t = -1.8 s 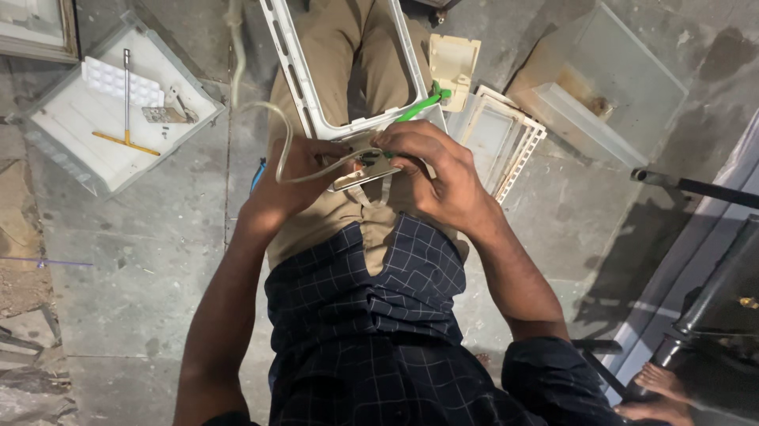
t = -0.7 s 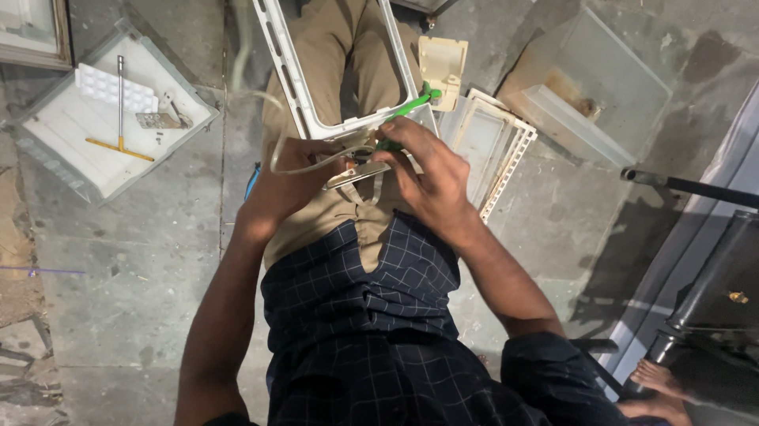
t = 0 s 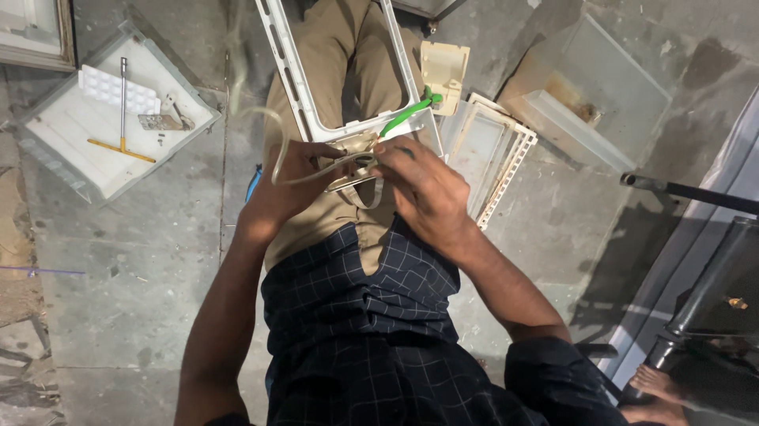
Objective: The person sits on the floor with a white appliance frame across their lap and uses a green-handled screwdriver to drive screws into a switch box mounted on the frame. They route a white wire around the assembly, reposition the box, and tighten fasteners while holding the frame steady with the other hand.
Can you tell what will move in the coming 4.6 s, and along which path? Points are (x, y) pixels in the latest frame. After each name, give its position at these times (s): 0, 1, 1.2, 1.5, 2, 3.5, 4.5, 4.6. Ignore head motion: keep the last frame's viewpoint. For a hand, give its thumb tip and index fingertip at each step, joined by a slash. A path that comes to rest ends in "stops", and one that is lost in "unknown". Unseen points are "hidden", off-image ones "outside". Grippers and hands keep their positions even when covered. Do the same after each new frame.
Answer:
green-handled screwdriver: (382, 155) (389, 150) (391, 154) (393, 147) (398, 146) hidden hidden hidden
white wire: (276, 116) (276, 110) (283, 110) (278, 104) (278, 105) (270, 101) (276, 81) (277, 79)
left hand: (345, 168)/(337, 162) (351, 165)/(347, 167) (348, 169)/(347, 162) (349, 169)/(337, 164) (348, 169)/(342, 161) (350, 170)/(354, 166) (351, 154)/(348, 155) (345, 159)/(348, 150)
right hand: (373, 167)/(382, 142) (399, 161)/(381, 135) (374, 158)/(392, 129) (399, 162)/(392, 133) (386, 158)/(387, 131) (388, 103)/(377, 149) (368, 159)/(398, 183) (363, 152)/(399, 176)

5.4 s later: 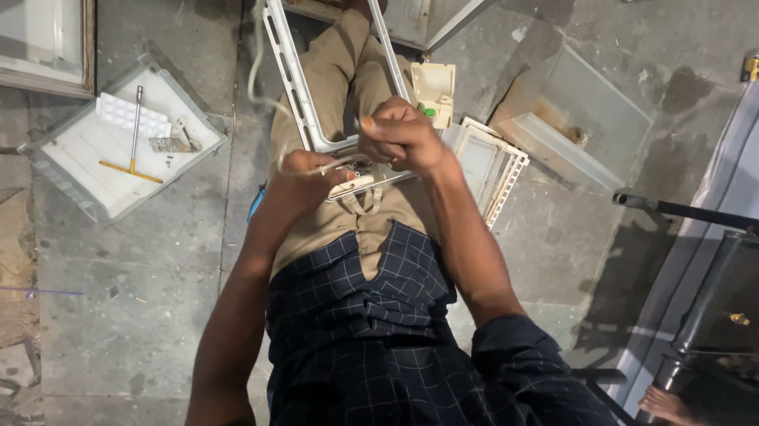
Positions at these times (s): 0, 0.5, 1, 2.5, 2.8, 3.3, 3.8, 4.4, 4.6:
white plastic appliance frame with switch box: (344, 143) (344, 141) (347, 141) (339, 143) (345, 142) (333, 166) (330, 165) (341, 164) (328, 166)
white wire: (280, 106) (275, 114) (281, 112) (279, 128) (271, 100) (266, 120) stops
left hand: (349, 177)/(343, 178) (349, 175)/(343, 174) (345, 170)/(339, 155) (343, 176)/(348, 163) (344, 173)/(340, 170) (323, 197)/(324, 192) (328, 192)/(324, 194) (322, 195)/(325, 187) (323, 195)/(326, 194)
right hand: (367, 112)/(403, 150) (372, 107)/(388, 150) (386, 128)/(381, 166) (353, 126)/(373, 166) (378, 98)/(377, 149) (351, 125)/(383, 168) (359, 145)/(382, 189) (384, 126)/(378, 177) (346, 144)/(379, 180)

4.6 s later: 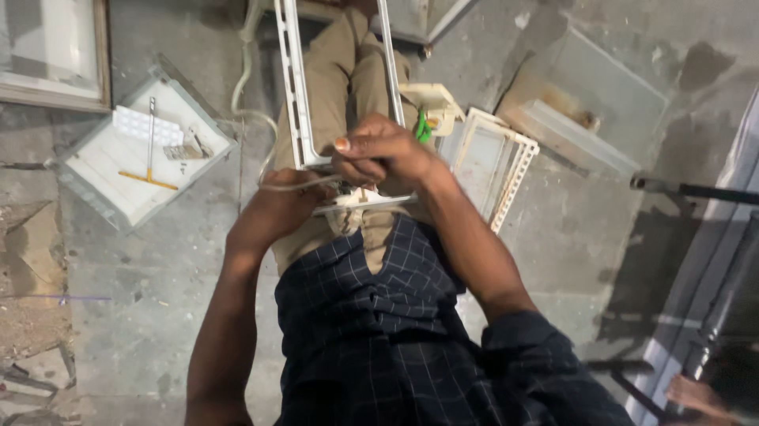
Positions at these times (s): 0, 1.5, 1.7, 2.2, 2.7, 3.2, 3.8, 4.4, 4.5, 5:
left hand: (327, 191)/(329, 191) (325, 190)/(334, 178) (329, 183)/(329, 173) (329, 187)/(329, 179) (318, 185)/(324, 184) (323, 185)/(328, 184) (322, 187)/(328, 182) (315, 184)/(329, 180) stops
right hand: (342, 138)/(378, 172) (370, 114)/(366, 167) (344, 115)/(369, 163) (338, 139)/(380, 163) (357, 135)/(358, 178) (347, 152)/(376, 183) (354, 135)/(362, 177) (337, 159)/(374, 185) (333, 157)/(380, 172) (344, 130)/(360, 169)

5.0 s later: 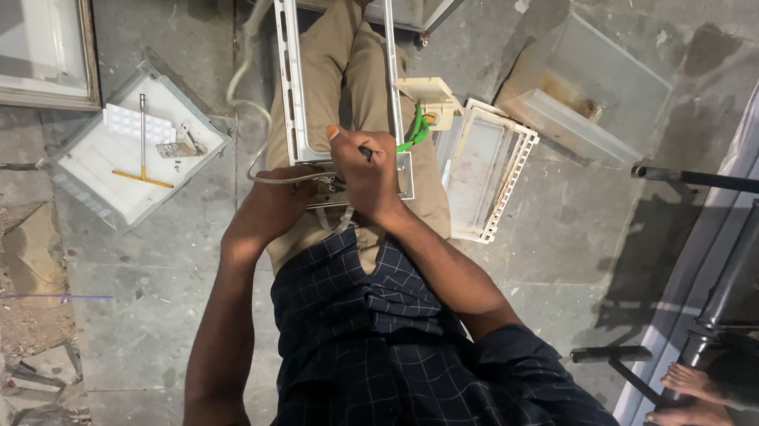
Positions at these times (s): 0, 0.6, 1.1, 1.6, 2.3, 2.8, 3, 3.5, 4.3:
white wire: (262, 110) (267, 100) (263, 107) (263, 103) (259, 109) (259, 106) (259, 104) (261, 101) (263, 94)
right hand: (336, 130)/(353, 170) (346, 168)/(381, 179) (334, 147)/(344, 173) (338, 133)/(350, 167) (327, 138)/(365, 172) (338, 139)/(350, 180) (343, 136)/(347, 176) (343, 138)/(374, 177) (341, 139)/(347, 174)

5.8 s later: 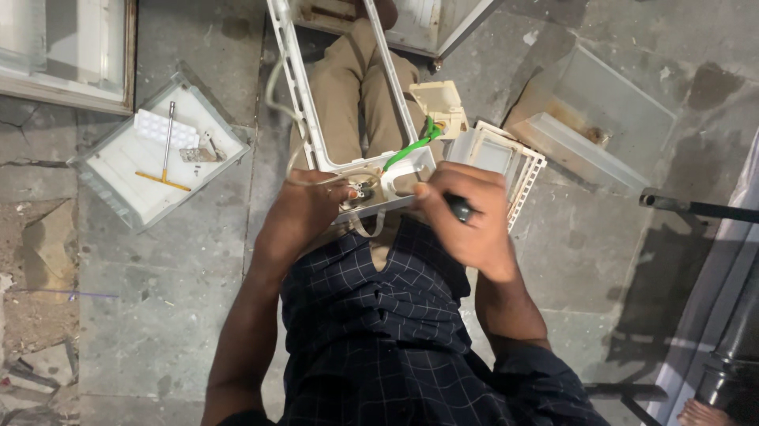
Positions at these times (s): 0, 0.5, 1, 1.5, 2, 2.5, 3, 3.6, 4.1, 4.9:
white plastic appliance frame with switch box: (359, 163) (360, 156) (372, 152) (370, 151) (361, 151) (356, 147) (350, 148) (356, 143) stops
green-handled screwdriver: (457, 207) (400, 211) (398, 207) (399, 206) (402, 203) (410, 203) (425, 213) (405, 202) (407, 200) (425, 176)
white wire: (291, 115) (306, 114) (322, 103) (332, 82) (292, 92) stops
single metal screw: hidden hidden hidden hidden hidden (366, 173) (370, 180) (368, 181) (368, 181) (383, 176)
left hand: (353, 191)/(353, 190) (352, 184)/(346, 187) (349, 161)/(357, 151) (354, 170)/(360, 164) (359, 215)/(382, 194) (354, 153)/(397, 142) (359, 165)/(400, 145) (359, 166)/(397, 147) (361, 164)/(397, 148) (385, 187)/(381, 157)
right hand: (420, 187)/(426, 201) (376, 207)/(375, 194) (374, 201)/(373, 189) (376, 203)/(377, 189) (384, 197)/(381, 183) (391, 194)/(392, 177) (399, 191)/(399, 177) (379, 187)/(377, 175) (382, 185)/(382, 174) (394, 174)/(389, 173)

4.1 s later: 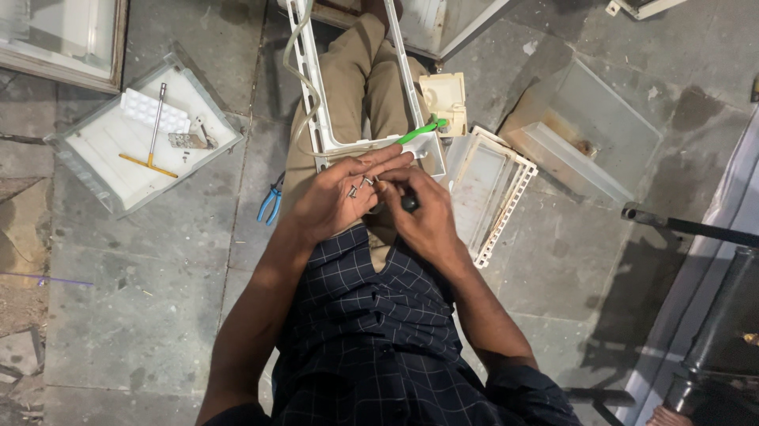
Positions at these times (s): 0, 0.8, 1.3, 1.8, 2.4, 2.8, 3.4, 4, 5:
white plastic appliance frame with switch box: (362, 146) (362, 146) (364, 127) (368, 165) stops
green-handled screwdriver: (409, 202) (427, 180) (412, 182) (477, 212) (471, 195) (466, 192) (443, 184) (461, 170) (395, 192)
single metal screw: (371, 181) (386, 177) hidden hidden (396, 194) (394, 193) (392, 193) (391, 185) hidden
left hand: (365, 163)/(401, 149) (389, 189)/(387, 158) (362, 175)/(364, 162) (388, 203)/(389, 193) (391, 205)/(394, 186) (392, 205)/(394, 186) (390, 203)/(393, 187) (395, 198)/(393, 180) (367, 203)/(363, 204)
right hand: (384, 186)/(386, 175) (397, 175)/(391, 174) (393, 167)/(392, 158) (449, 195)/(440, 201) (581, 174)/(537, 214) (571, 163)/(531, 203) (534, 145)/(502, 184) (552, 124)/(525, 162) (426, 236)/(415, 240)

